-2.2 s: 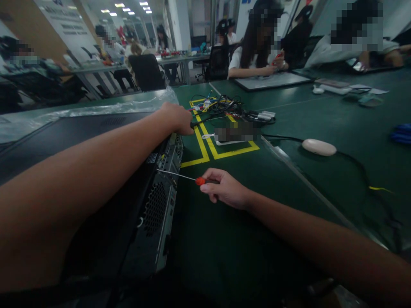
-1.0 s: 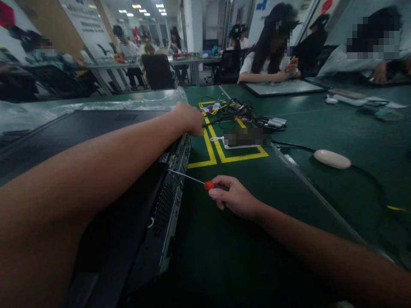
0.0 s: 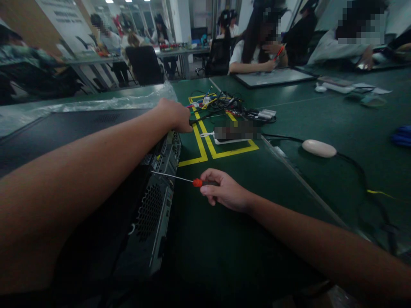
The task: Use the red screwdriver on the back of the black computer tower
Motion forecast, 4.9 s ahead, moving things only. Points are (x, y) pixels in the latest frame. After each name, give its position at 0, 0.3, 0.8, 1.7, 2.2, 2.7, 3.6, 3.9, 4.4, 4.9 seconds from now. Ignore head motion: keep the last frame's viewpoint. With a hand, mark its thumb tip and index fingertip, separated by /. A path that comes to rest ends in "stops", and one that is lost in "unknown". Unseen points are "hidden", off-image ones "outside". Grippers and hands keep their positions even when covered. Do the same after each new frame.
right hand: (197, 192)/(201, 183) (197, 193)/(201, 183) (196, 190)/(200, 184) (194, 187)/(202, 181) (197, 187)/(197, 187) (194, 195)/(199, 190) (194, 190)/(195, 191) (192, 198)/(197, 193) (195, 194)/(198, 190) (197, 194)/(201, 192)

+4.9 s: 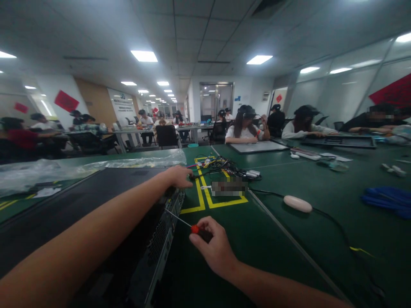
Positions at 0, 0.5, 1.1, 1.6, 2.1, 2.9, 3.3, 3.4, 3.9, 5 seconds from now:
right hand: (192, 234)/(195, 232) (196, 226)/(194, 229) (197, 230)/(197, 230) stops

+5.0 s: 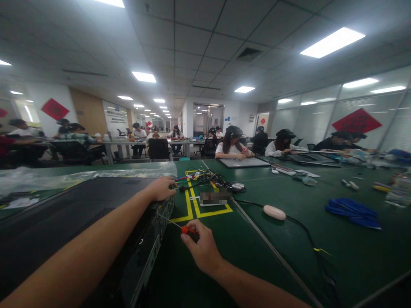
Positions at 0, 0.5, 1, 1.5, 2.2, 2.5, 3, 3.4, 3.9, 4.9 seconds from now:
left hand: (175, 191)/(176, 189) (175, 191)/(176, 189) (179, 190)/(179, 178) (179, 188)/(178, 184) stops
right hand: (183, 235)/(184, 233) (183, 232)/(182, 233) (181, 236)/(182, 232) (182, 231)/(180, 232) (180, 236)/(182, 232) (180, 236)/(182, 232) (180, 234)/(181, 231) (179, 236)/(180, 230) (176, 238)/(180, 235) (177, 241)/(180, 237)

